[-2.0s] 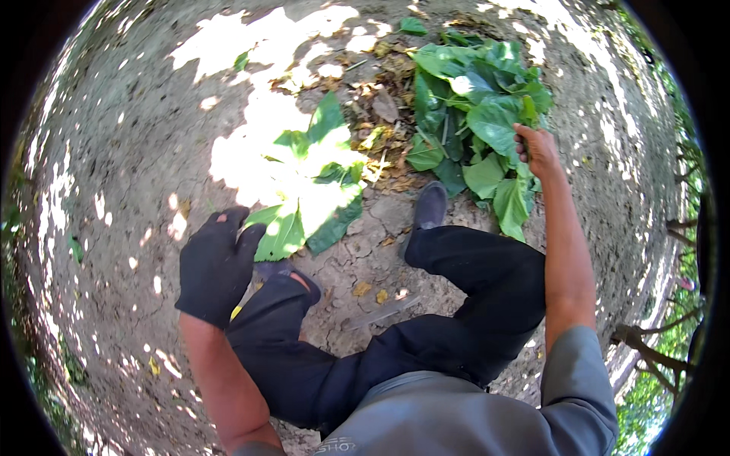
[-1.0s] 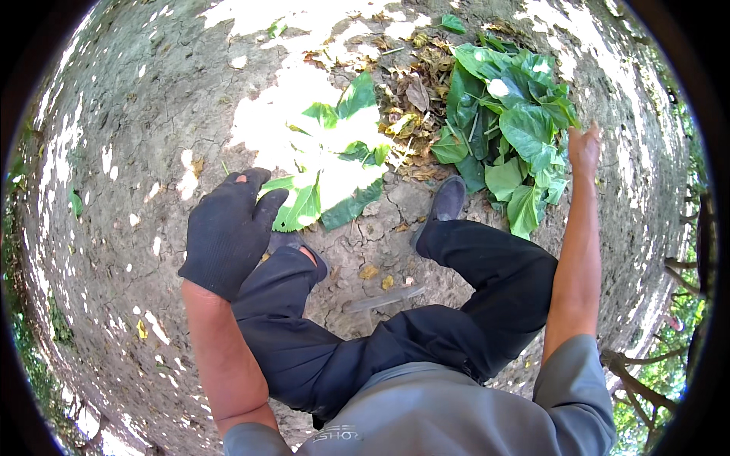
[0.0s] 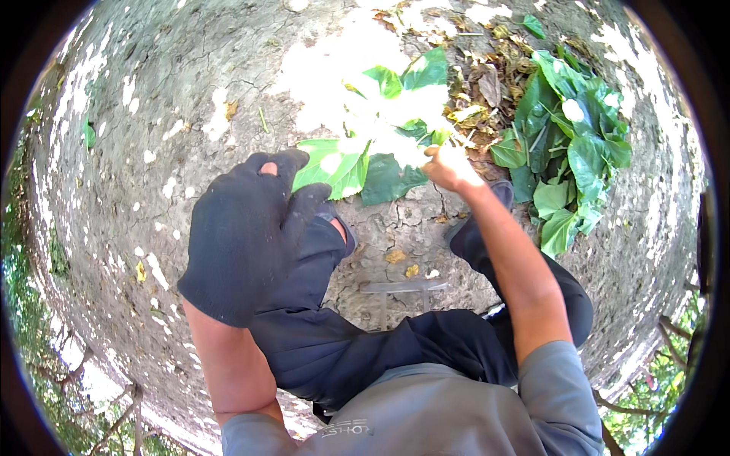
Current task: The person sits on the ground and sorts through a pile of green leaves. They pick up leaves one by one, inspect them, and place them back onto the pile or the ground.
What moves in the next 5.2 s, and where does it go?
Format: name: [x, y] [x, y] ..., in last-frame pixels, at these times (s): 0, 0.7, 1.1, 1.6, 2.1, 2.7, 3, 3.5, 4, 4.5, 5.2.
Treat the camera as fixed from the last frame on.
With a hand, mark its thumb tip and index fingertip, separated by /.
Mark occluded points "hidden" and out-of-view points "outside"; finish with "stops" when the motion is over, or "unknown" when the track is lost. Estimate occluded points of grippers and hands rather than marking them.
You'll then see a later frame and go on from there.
large light green serrated leaf: [333, 168] [319, 170] [334, 124] [416, 79] [458, 121] [450, 110] [459, 108] [462, 114] [464, 115] [470, 117] [490, 94]
left hand: [309, 189]/[294, 162] [309, 209]/[295, 192] [306, 204]/[294, 191] [324, 204]/[312, 193] [333, 205]/[326, 191] [336, 199]/[328, 183] [334, 198]/[330, 182] [334, 192]/[330, 180] [336, 192]/[331, 180] [337, 193]/[331, 179] [325, 194]/[320, 169]
right hand: [425, 165]/[427, 154] [375, 163]/[371, 151] [380, 149]/[385, 152] [425, 137]/[424, 136] [449, 153]/[448, 156] [443, 147]/[445, 151] [449, 148]/[452, 153] [452, 148]/[454, 149] [453, 146]/[457, 151] [456, 144]/[460, 149] [468, 150]/[465, 148]

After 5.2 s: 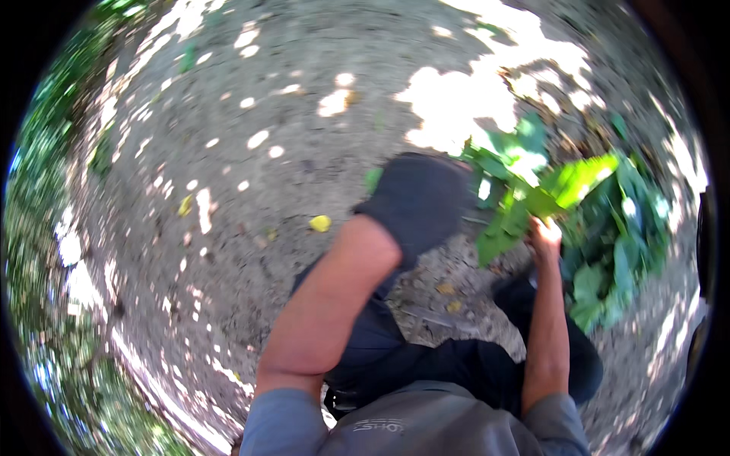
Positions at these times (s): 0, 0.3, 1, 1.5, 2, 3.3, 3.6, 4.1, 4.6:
large light green serrated leaf: [582, 180] [611, 225] [675, 279] [666, 271] hidden hidden hidden hidden hidden
round green veined leaf: [510, 222] [540, 236] [570, 281] [525, 268] [670, 260] [651, 223] [651, 223] [651, 223] hidden
oval green leaf with stem: [494, 242] [517, 246] [545, 250] [545, 250] [545, 250] [511, 242] [518, 243] [508, 257] [647, 275]
left hand: [461, 205]/[459, 184] [483, 204]/[474, 180] [493, 203]/[480, 178] [489, 199]/[481, 177] [501, 206]/[495, 183] [471, 209]/[472, 183] [473, 212]/[475, 185] [475, 213]/[479, 185] [481, 216]/[482, 190]
right hand: [533, 218]/[531, 216] [544, 230]/[544, 230] [640, 257]/[637, 254] [521, 273]/[524, 276] [652, 263]/[652, 260] [511, 228]/[513, 226] [521, 228]/[521, 225] [510, 216]/[507, 219] [668, 249]/[668, 241]

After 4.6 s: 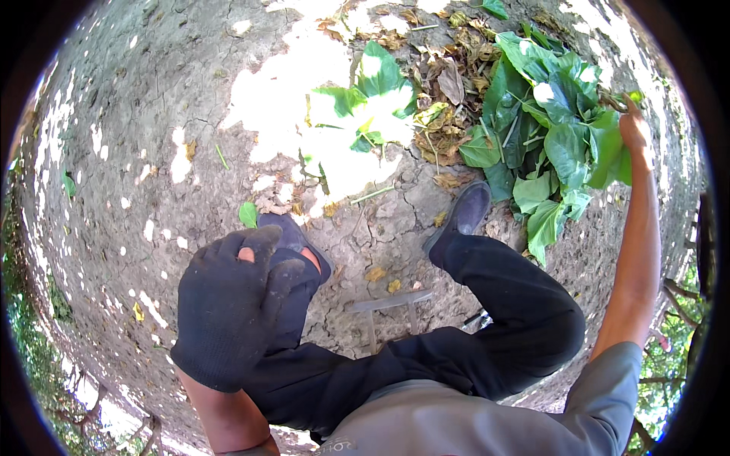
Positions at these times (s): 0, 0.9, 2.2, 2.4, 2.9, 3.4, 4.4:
oval green leaf with stem: [610, 150] [566, 101] stops
broad pale green leaf: [335, 106] [335, 106] [353, 89] [353, 87] [510, 60] [495, 91] [380, 113]
left hand: [277, 268]/[268, 233] [284, 270]/[269, 231] [288, 276]/[268, 237] stops
right hand: [624, 111]/[620, 101] [439, 121]/[435, 109] [348, 136]/[369, 119] [365, 122]/[369, 116] [524, 90]/[520, 95] [464, 132]/[463, 133] [384, 157]/[382, 154]

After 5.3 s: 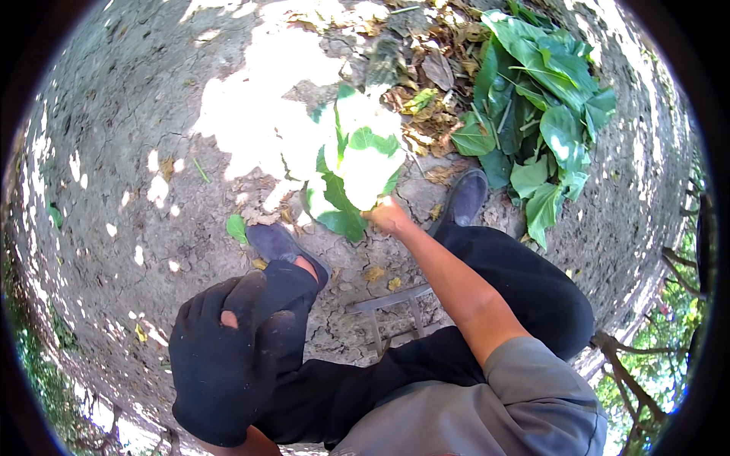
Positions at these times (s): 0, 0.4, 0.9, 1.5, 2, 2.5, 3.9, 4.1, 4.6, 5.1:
pointed dark green leaf: [355, 120] [378, 117] [378, 117] [378, 117] [378, 117] hidden hidden hidden hidden hidden
small green folded leaf: [473, 136] [473, 136] [458, 145] [472, 144] [421, 165] [375, 208] [420, 214] stops
large glossy mottled leaf: [493, 82] [493, 82] [493, 82] [493, 82] [488, 107] [449, 131] [418, 156] [421, 163] [470, 146] [655, 125]
left hand: [279, 320]/[254, 281] [288, 315]/[269, 276] [291, 310]/[276, 271] [309, 304]/[293, 262] [311, 310]/[297, 270] [299, 311]/[282, 274] [308, 307]/[287, 267] [310, 306]/[289, 268] [313, 304]/[289, 273] [343, 298]/[316, 264]
right hand: [360, 214]/[364, 212] [463, 152]/[464, 155] [460, 149]/[459, 151] [489, 149]/[482, 149] [444, 166]/[440, 167] [371, 217]/[372, 219] [428, 168]/[434, 167] [431, 179]/[437, 182] [453, 169]/[451, 173] [629, 149]/[620, 142]

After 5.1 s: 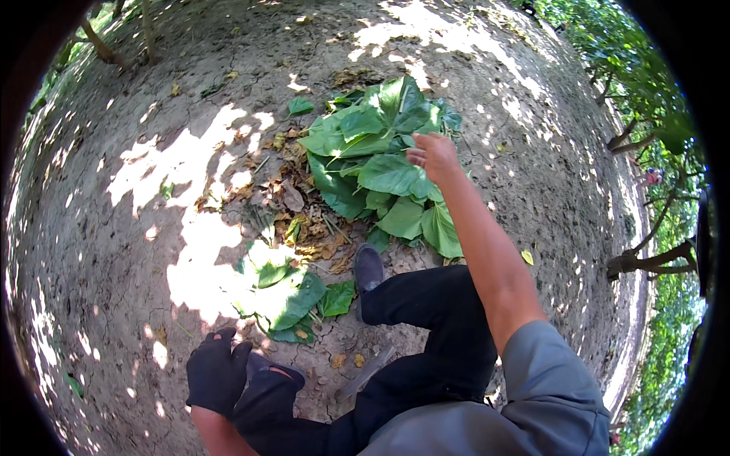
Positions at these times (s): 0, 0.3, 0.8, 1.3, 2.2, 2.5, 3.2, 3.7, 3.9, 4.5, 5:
right hand: [413, 135]/[418, 135] [373, 209]/[374, 178] [355, 197]/[359, 168] [354, 197]/[358, 175] stops

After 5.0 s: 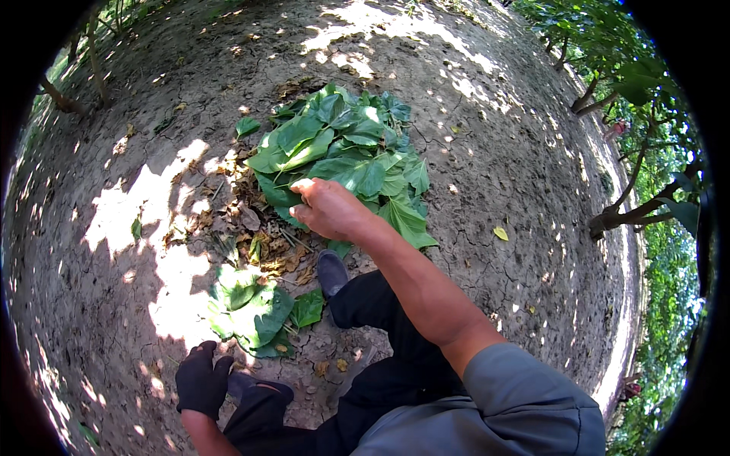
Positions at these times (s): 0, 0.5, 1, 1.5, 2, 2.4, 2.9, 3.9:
left hand: [228, 360]/[213, 348] [229, 360]/[213, 348] [228, 359]/[214, 347] [227, 360]/[213, 347] [230, 359]/[215, 346] [222, 355]/[210, 345] [205, 364]/[193, 357] [194, 391]/[183, 382]
right hand: [294, 213]/[297, 191] [295, 213]/[298, 190] [294, 213]/[296, 190] [294, 213]/[296, 195] [296, 215]/[298, 192] [295, 214]/[295, 192] [284, 222]/[287, 199] [263, 303]/[263, 293]

